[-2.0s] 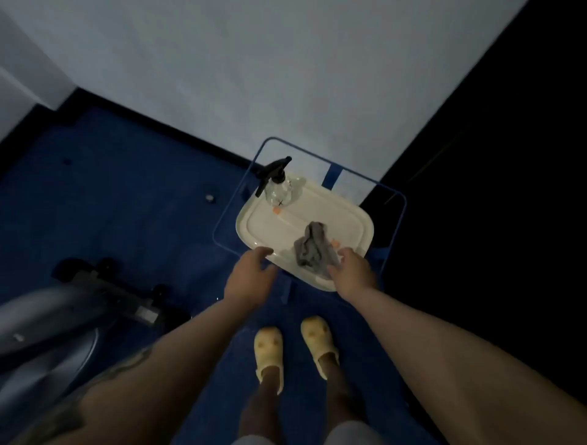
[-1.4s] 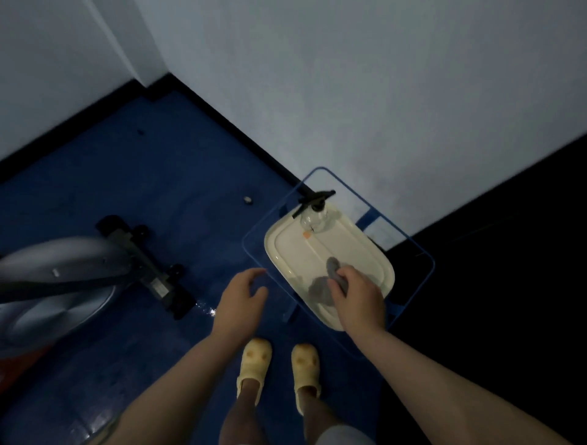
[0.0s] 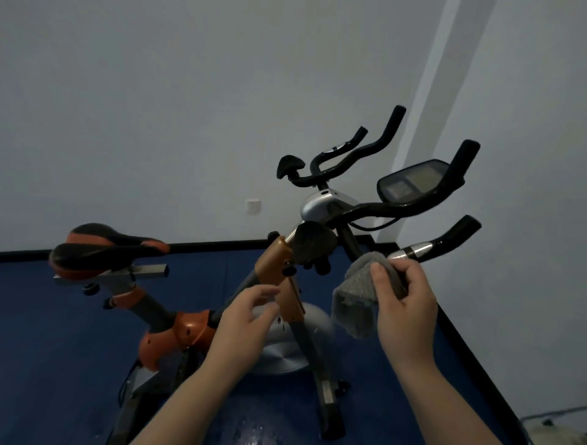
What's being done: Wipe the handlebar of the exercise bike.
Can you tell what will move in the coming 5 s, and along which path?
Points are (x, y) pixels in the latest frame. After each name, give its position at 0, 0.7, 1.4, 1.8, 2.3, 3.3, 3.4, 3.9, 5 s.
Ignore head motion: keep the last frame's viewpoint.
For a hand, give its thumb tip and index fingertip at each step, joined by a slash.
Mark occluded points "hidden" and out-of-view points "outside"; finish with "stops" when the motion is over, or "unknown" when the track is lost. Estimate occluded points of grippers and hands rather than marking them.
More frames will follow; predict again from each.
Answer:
gray cloth: (360, 294) (311, 227) (301, 242) (313, 228) (330, 229) (350, 237) (346, 228) (412, 242) (445, 224)
left hand: (276, 304)/(282, 288) (295, 222)/(305, 219) (295, 220)/(304, 223) (301, 219)/(309, 222) (318, 216)/(319, 224) (329, 202)/(333, 212) (330, 201)/(333, 213) (372, 217)/(375, 224) (374, 232)/(370, 239)
right hand: (376, 265)/(378, 269) (311, 232)/(313, 222) (302, 253)/(303, 238) (310, 229)/(312, 221) (325, 228)/(331, 228) (340, 233)/(353, 235) (337, 223)/(347, 229) (406, 239)/(397, 242) (448, 210)/(455, 221)

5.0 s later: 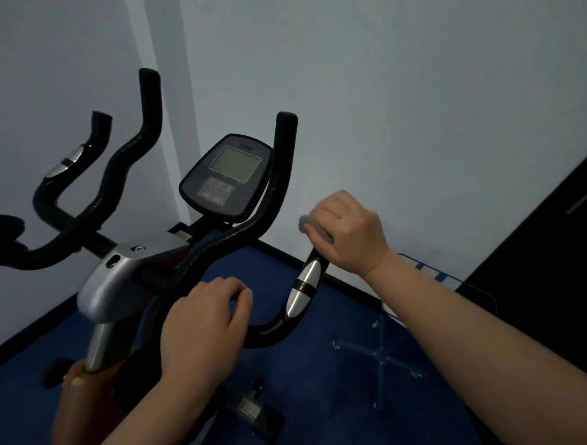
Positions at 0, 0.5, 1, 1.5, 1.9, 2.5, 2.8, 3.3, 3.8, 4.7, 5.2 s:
gray cloth: (312, 226) (328, 240) (327, 253) (322, 246) (299, 299) (201, 301) (194, 296) (314, 273) (340, 226) (284, 309) (246, 309)
left hand: (248, 291)/(248, 303) (253, 288)/(251, 301) (253, 288)/(251, 303) (252, 287)/(249, 299) (214, 298)/(224, 293) (148, 326)/(157, 320) (148, 323)/(158, 319) (233, 288)/(238, 279) (235, 294)/(241, 294) (191, 306)/(200, 294) (148, 330)/(149, 324)
right hand: (310, 212)/(318, 218) (348, 225)/(330, 227) (327, 244)/(339, 229) (294, 253)/(297, 226) (287, 321)/(281, 298) (196, 312)/(199, 297) (170, 311)/(189, 300) (267, 316)/(269, 309) (302, 266)/(308, 252) (265, 339)/(245, 314) (219, 333)/(209, 296)

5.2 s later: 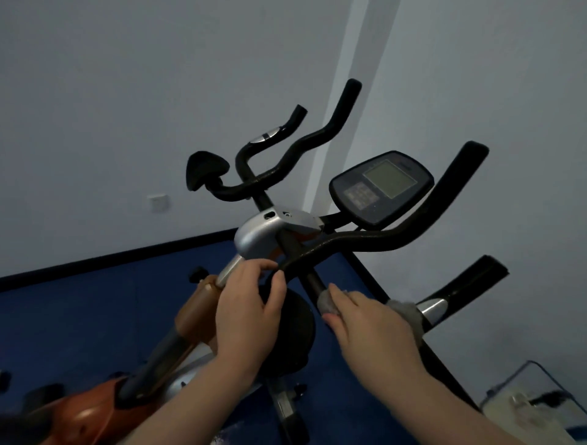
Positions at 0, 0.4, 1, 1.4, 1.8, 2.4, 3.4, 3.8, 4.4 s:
gray cloth: (353, 306) (304, 242) (334, 237) (356, 231) (388, 213) (374, 248) (406, 218) (409, 227) (486, 150)
left hand: (279, 275)/(280, 271) (286, 285)/(271, 268) (288, 288)/(278, 265) (291, 277)/(292, 254) (309, 264)/(313, 242) (320, 231)/(330, 234) (370, 222)/(373, 234) stops
right hand: (323, 311)/(326, 277) (295, 261)/(295, 240) (340, 240)/(333, 231) (361, 231)/(358, 220) (389, 207)/(389, 201) (374, 241)/(388, 237) (399, 218)/(400, 210) (406, 222)/(408, 212) (483, 129)/(482, 139)

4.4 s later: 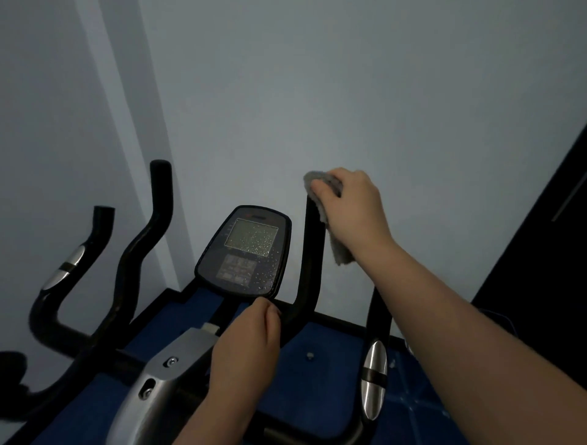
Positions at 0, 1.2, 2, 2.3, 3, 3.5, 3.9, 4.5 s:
gray cloth: (326, 195) (291, 221) (277, 318) (280, 332) (243, 357) (217, 388) (203, 404) (188, 402)
left hand: (271, 305)/(279, 320) (272, 303)/(273, 320) (255, 326)/(263, 326) (232, 406)/(231, 373) outside outside outside outside
right hand: (315, 180)/(316, 185) (308, 221)/(301, 219) (273, 316)/(271, 310) (273, 336)/(272, 327) (235, 356)/(232, 343) (204, 400)/(195, 383) (191, 435)/(194, 411) (174, 424)/(175, 402)

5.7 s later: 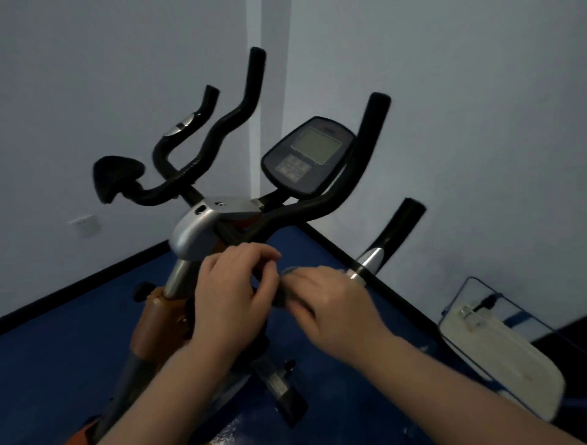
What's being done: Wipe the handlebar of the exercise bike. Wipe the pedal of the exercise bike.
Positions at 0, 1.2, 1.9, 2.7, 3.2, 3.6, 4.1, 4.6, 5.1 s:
gray cloth: (285, 284) (383, 240) (280, 279) (293, 284) (281, 391) outside hidden hidden hidden
left hand: (273, 266)/(280, 260) (292, 261)/(298, 268) (210, 267)/(221, 266) (198, 286)/(218, 280) outside outside unknown
right hand: (290, 295)/(282, 286) (367, 252)/(367, 242) (263, 280)/(266, 263) (290, 308)/(276, 292) (277, 405)/(278, 369) outside unknown

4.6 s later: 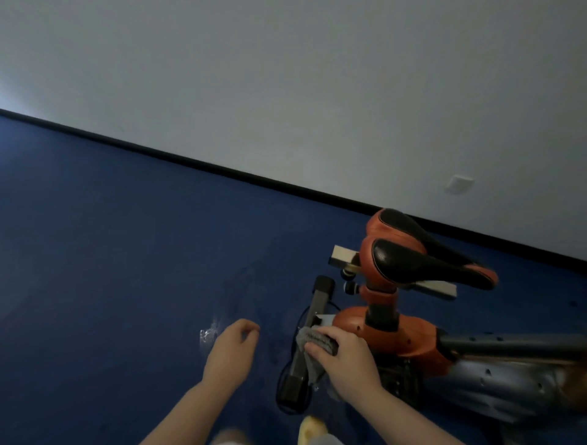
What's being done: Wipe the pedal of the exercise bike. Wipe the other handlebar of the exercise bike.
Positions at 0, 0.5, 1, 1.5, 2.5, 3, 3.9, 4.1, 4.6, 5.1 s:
gray cloth: (315, 349) (264, 247) (275, 194) (341, 169) (477, 161) outside outside outside outside outside
left hand: (254, 330)/(263, 331) (231, 241)/(236, 241) (249, 185)/(253, 185) (324, 146)/(328, 148) (465, 145)/(467, 144) outside outside outside outside outside
right hand: (306, 345)/(307, 338) (258, 243)/(258, 240) (273, 190)/(276, 188) (340, 164)/(343, 166) (489, 162)/(493, 158) outside outside outside outside outside

